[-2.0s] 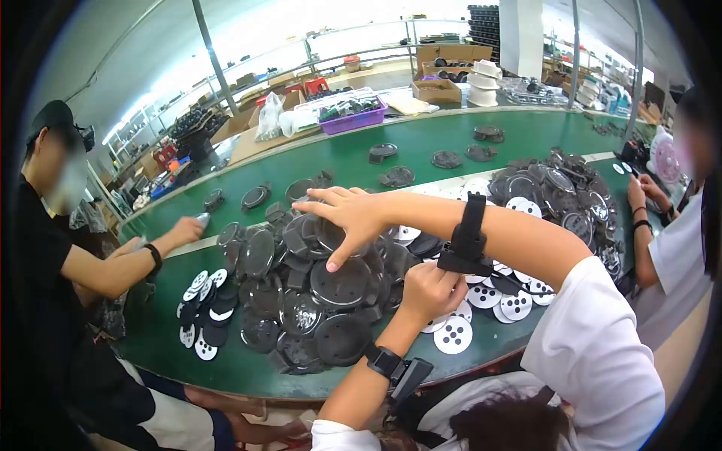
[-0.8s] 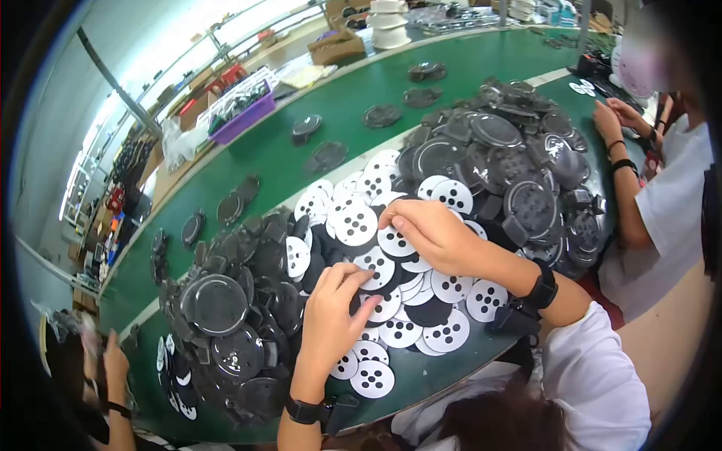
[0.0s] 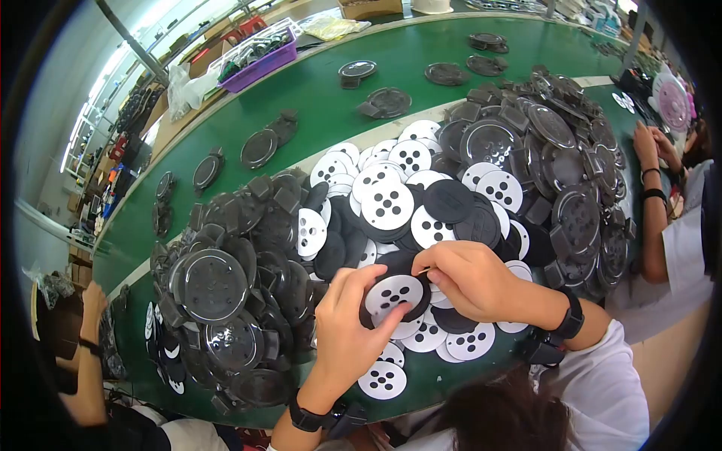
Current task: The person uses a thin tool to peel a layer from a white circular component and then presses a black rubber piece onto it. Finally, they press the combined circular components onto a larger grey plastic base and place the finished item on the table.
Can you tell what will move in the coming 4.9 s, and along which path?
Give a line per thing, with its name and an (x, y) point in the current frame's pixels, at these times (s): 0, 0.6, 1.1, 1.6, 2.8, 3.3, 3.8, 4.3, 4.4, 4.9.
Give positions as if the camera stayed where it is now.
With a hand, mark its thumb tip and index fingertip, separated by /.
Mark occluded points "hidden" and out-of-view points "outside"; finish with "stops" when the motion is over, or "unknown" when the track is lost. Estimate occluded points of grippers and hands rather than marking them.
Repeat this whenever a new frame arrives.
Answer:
thin wooden pick: (422, 273) (421, 288) (422, 289) (424, 292) hidden (415, 309) hidden hidden hidden hidden
black rubber pad: (395, 299) (394, 311) (383, 303) (400, 313) (402, 328) (413, 306) (297, 276) (391, 300) (401, 307) (427, 337)
white perforated backing paper: (394, 298) (394, 313) (383, 304) (402, 315) (404, 330) (417, 324) (430, 270) (411, 280) stops
left hand: (403, 304)/(381, 272) (408, 314)/(398, 297) (399, 304)/(396, 295) (415, 316)/(409, 301) (416, 323)/(411, 318) (414, 348)/(424, 287) (267, 284)/(286, 270) (363, 307)/(378, 292) (374, 316)/(391, 299) (434, 344)/(450, 351)
right hand: (428, 275)/(423, 266) (430, 292)/(420, 280) (433, 296)/(424, 284) (438, 299)/(427, 288) (437, 313)/(421, 292) (431, 310)/(426, 294) (447, 266)/(438, 240) (456, 262)/(446, 268) (454, 288)/(444, 291) (452, 365)/(437, 333)

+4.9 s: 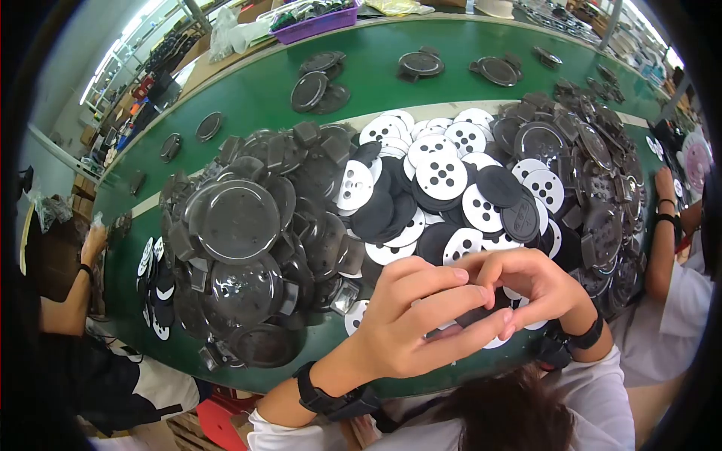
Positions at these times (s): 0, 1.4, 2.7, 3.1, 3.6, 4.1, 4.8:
black rubber pad: (479, 307) (487, 257) (499, 238) (487, 241) (491, 242) (493, 245) (489, 259)
grey translucent plastic base: (239, 219) (237, 216) (453, 252) (463, 247) (469, 245) (474, 243) (484, 253)
left hand: (479, 317)/(503, 323) (238, 219)/(204, 196) (431, 272)/(434, 248) (443, 284)/(442, 247) (441, 283)/(444, 245) (442, 284)/(450, 241) (439, 285)/(446, 250)
right hand: (499, 339)/(490, 304) (499, 290)/(476, 266) (495, 278)/(478, 245) (478, 288)/(470, 249) (478, 287)/(470, 245) (477, 293)/(474, 246) (500, 258)/(508, 242)

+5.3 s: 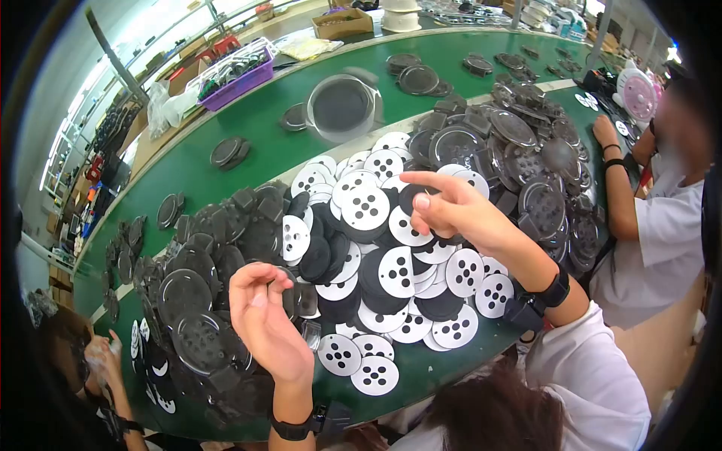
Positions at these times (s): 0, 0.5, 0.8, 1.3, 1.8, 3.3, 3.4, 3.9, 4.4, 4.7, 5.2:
thin wooden pick: hidden hidden hidden hidden hidden hidden hidden (408, 293) (416, 253) (420, 230) hidden
black rubber pad: (341, 107) (302, 126) stops
grey translucent plastic base: (342, 107) (302, 127) stops
black rubber pad: (415, 200) (415, 200) (415, 202) (412, 208) (391, 270) (387, 295) (388, 296) (395, 289) (334, 273) (312, 272) (395, 319)
white perforated backing paper: hidden hidden hidden hidden (392, 271) (391, 305) (393, 305) (399, 307) (390, 287) (388, 260) (389, 255)
left hand: (261, 294)/(269, 268) (277, 286)/(269, 265) (257, 290)/(238, 265) (322, 282)/(316, 265) (396, 315)/(387, 281) (374, 303)/(378, 282) (374, 303)/(379, 282) (402, 309)/(397, 288) (301, 273)/(310, 282) (279, 276)/(289, 282) (369, 322)/(386, 310)
right hand: (415, 205)/(400, 195) (414, 254)/(398, 250) (429, 226)/(422, 202) (437, 220)/(440, 210) (420, 260)/(424, 263) (427, 284)/(414, 268) (422, 285)/(409, 264) (420, 289)/(413, 272) (425, 281)/(418, 267) (432, 241)/(421, 236) (458, 320)/(394, 305)

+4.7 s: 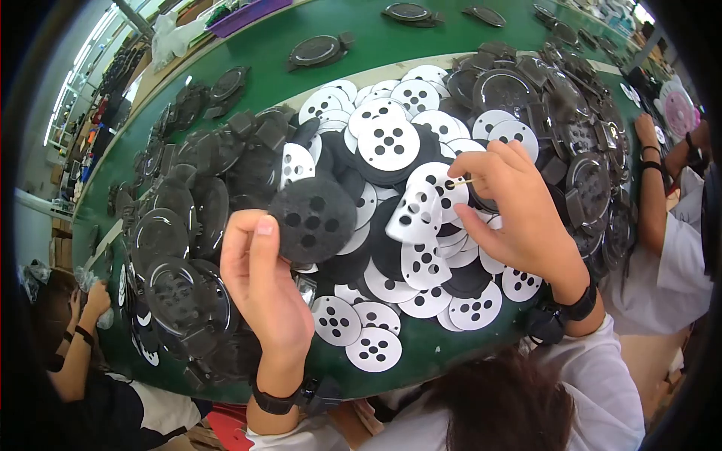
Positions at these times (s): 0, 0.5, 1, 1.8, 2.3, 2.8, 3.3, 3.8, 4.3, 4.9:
black rubber pad: (311, 220) (433, 308) (439, 282) (470, 217) (475, 212) (449, 220) (453, 226) (449, 232) (434, 261) (397, 237)
grey translucent plastic base: (177, 297) (177, 297) (177, 297) (217, 289) (405, 223) (425, 239) (426, 236) (424, 233) (425, 251) (388, 229)
left hand: (266, 224)/(278, 232) (387, 309)/(412, 291) (347, 328)/(325, 233) (216, 363)/(163, 291) (391, 268)/(386, 204) (409, 289)/(410, 235) (413, 291)/(413, 242) (413, 290)/(413, 239) (414, 282)/(384, 253) (373, 271)/(336, 204)
right hand: (476, 199)/(465, 190) (512, 324)/(423, 284) (480, 294)/(423, 266) (508, 222)/(446, 191) (497, 223)/(460, 195) (479, 248)/(441, 220) (477, 257)/(443, 222) (457, 276)/(435, 230) (456, 252)/(453, 226) (468, 237)/(469, 193)

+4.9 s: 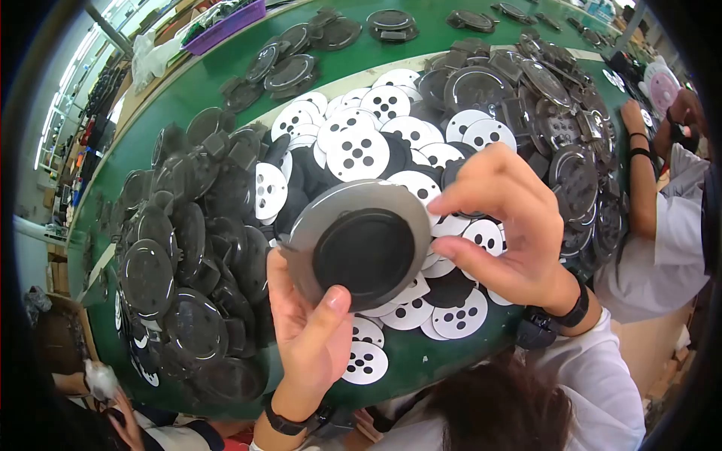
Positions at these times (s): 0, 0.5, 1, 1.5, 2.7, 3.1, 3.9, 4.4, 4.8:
thin wooden pick: hidden hidden (442, 286) hidden hidden hidden hidden hidden (457, 208)
black rubber pad: (364, 255) (390, 281) (387, 293) (372, 305) (411, 286) (376, 275) (386, 268) (390, 273) (359, 276)
grey translucent plastic base: (359, 245) (380, 273) (376, 293) (361, 294) (386, 286) (361, 260) (369, 252) (377, 259) (354, 265)
left hand: (340, 291)/(303, 225) (373, 300)/(354, 278) (389, 306)/(376, 297) (371, 338)/(319, 317) (368, 327)/(333, 311) (348, 295)/(328, 286) (350, 290)/(336, 291) (356, 298)/(337, 296) (321, 306)/(313, 289)
right hand: (436, 251)/(431, 207) (420, 273)/(385, 254) (411, 292)/(401, 262) (432, 287)/(431, 248) (421, 303)/(436, 264) (406, 297)/(421, 269) (425, 273)/(443, 253) (424, 270)/(446, 251) (427, 272)/(461, 210)

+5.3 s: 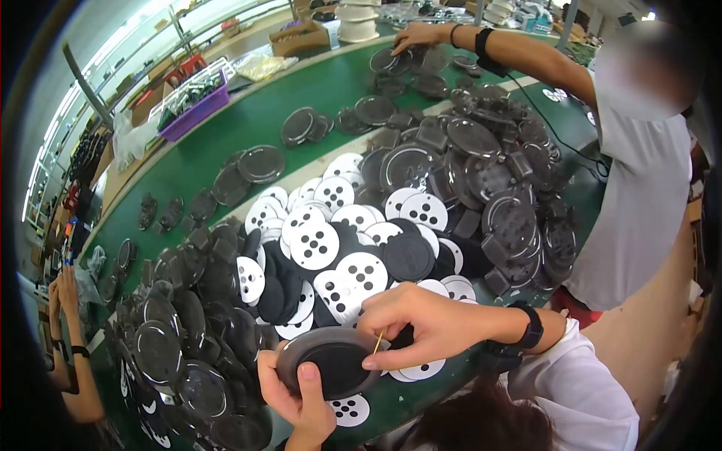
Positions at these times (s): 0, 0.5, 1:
black rubber pad: (332, 369) (299, 244) hidden
grey translucent plastic base: (329, 363) (299, 249) (219, 100)
left hand: (308, 365)/(301, 362) (251, 382)/(249, 349) (288, 354)/(288, 350)
right hand: (368, 361)/(377, 346) (327, 226)/(358, 252) (295, 134)/(291, 148)

